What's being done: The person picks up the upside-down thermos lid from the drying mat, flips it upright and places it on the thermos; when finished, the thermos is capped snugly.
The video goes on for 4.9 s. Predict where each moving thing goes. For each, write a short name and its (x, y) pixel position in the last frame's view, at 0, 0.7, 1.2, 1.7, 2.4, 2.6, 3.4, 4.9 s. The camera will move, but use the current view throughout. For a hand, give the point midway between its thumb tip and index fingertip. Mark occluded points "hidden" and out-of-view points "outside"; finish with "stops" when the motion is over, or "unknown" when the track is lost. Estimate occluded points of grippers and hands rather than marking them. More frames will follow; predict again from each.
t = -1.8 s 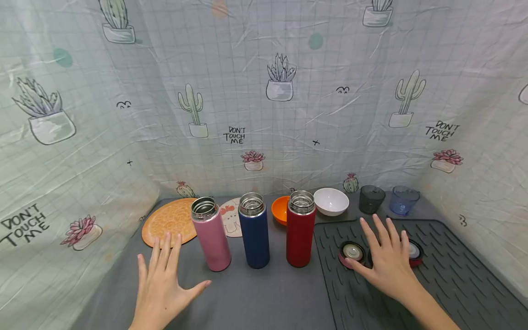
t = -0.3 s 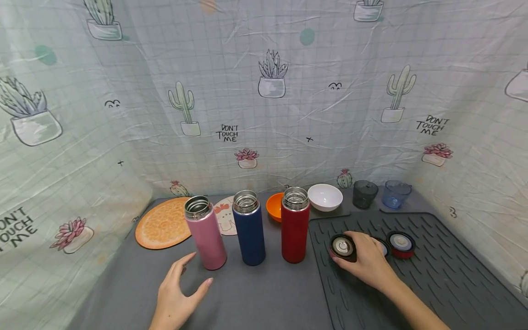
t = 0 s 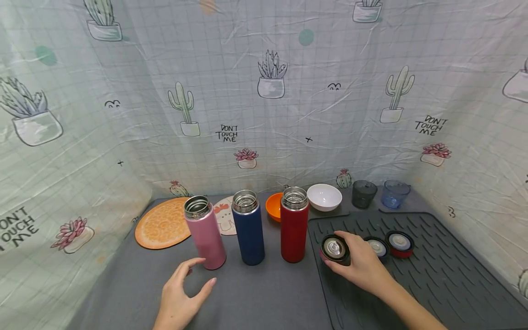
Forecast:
pink thermos lid with steel top: (335, 249) (297, 260) (279, 266) (271, 250) (266, 248) (261, 244) (207, 216) (195, 204)
left hand: (209, 269) (264, 264) (276, 262) (270, 252) (259, 252) (243, 242) (192, 217) (192, 219)
right hand: (329, 249) (290, 261) (272, 267) (274, 244) (262, 245) (259, 242) (206, 216) (192, 202)

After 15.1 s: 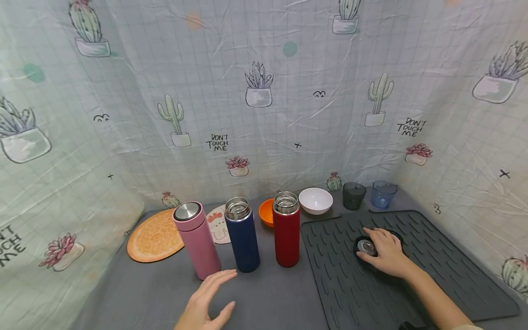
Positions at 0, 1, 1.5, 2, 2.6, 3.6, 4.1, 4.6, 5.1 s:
navy blue thermos lid: (366, 248) (352, 248) (324, 254) (289, 267) (272, 276) (269, 268) (270, 270) (268, 250) (242, 215)
left hand: (235, 289) (251, 293) (251, 291) (261, 279) (267, 275) (262, 270) (264, 272) (233, 241) (235, 222)
right hand: (359, 241) (346, 247) (315, 255) (281, 268) (262, 277) (267, 263) (267, 267) (264, 249) (241, 214)

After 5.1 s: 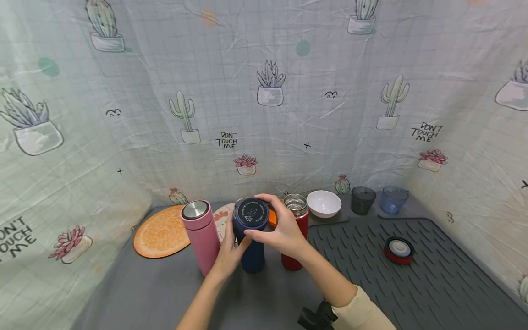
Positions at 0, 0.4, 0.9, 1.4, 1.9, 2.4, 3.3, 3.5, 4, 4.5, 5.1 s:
navy blue thermos lid: (252, 216) (246, 203) stops
right hand: (250, 215) (244, 203) (241, 203) (242, 200) (242, 200) (243, 198) (243, 201) (243, 199) stops

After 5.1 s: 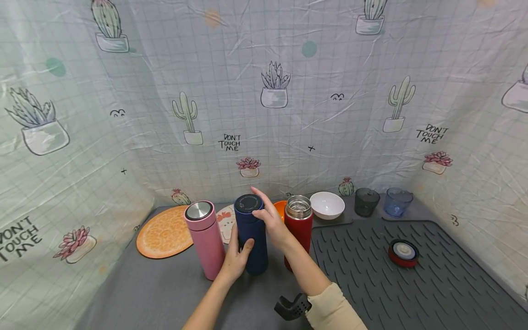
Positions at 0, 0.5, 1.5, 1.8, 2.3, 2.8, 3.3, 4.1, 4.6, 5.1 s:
left hand: (246, 226) (246, 226) (246, 226) (246, 227) (246, 227) (247, 227) (247, 227) (245, 229) (240, 242) (257, 282)
right hand: (251, 200) (248, 202) (246, 203) (246, 202) (245, 203) (244, 204) (244, 206) (245, 205) (278, 221) (363, 233)

